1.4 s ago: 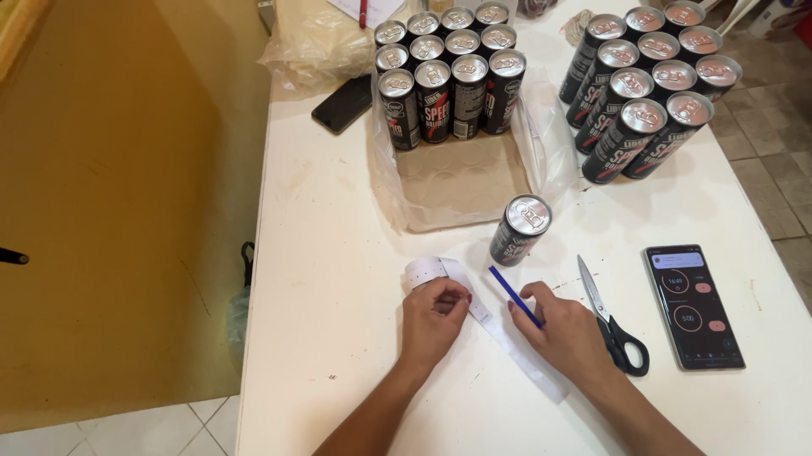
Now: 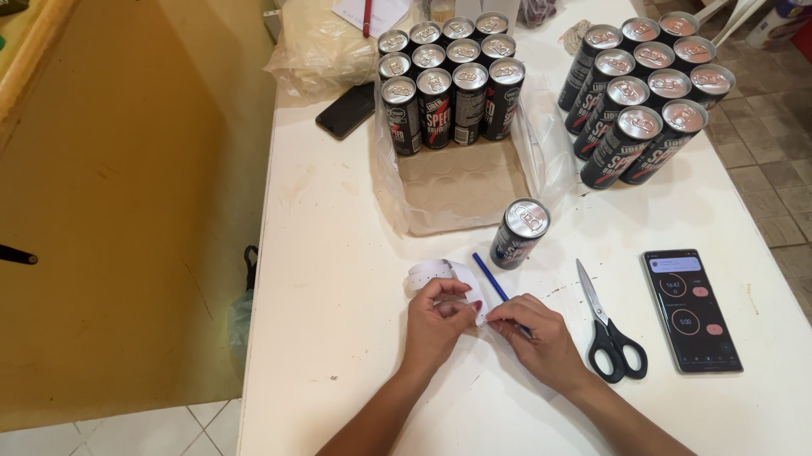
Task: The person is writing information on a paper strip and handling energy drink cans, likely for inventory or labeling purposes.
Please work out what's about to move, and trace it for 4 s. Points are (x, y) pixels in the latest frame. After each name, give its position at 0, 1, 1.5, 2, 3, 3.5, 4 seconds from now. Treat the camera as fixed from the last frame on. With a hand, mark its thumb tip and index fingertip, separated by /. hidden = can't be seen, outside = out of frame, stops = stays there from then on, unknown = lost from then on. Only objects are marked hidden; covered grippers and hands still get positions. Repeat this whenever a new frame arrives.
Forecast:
white paper label strip: (475, 304) (481, 317) (478, 319) (499, 363) stops
black energy drink can: (519, 233) (519, 233) (519, 233) (519, 233) (521, 234) (522, 232) (634, 231)
small sticker label: hidden (498, 314) (519, 287) (540, 259) (538, 233) hidden hidden
left hand: (475, 307)/(468, 294) (470, 294)/(459, 289) (465, 291)/(457, 285) (495, 288)/(498, 262) (511, 245)/(531, 215) (509, 252)/(532, 213) (480, 254)/(501, 215)
right hand: (495, 324)/(488, 319) (496, 318)/(492, 303) (492, 324)/(487, 323) (552, 261)/(554, 261) (541, 231)/(558, 229) (531, 240)/(544, 217) (599, 252)/(644, 214)

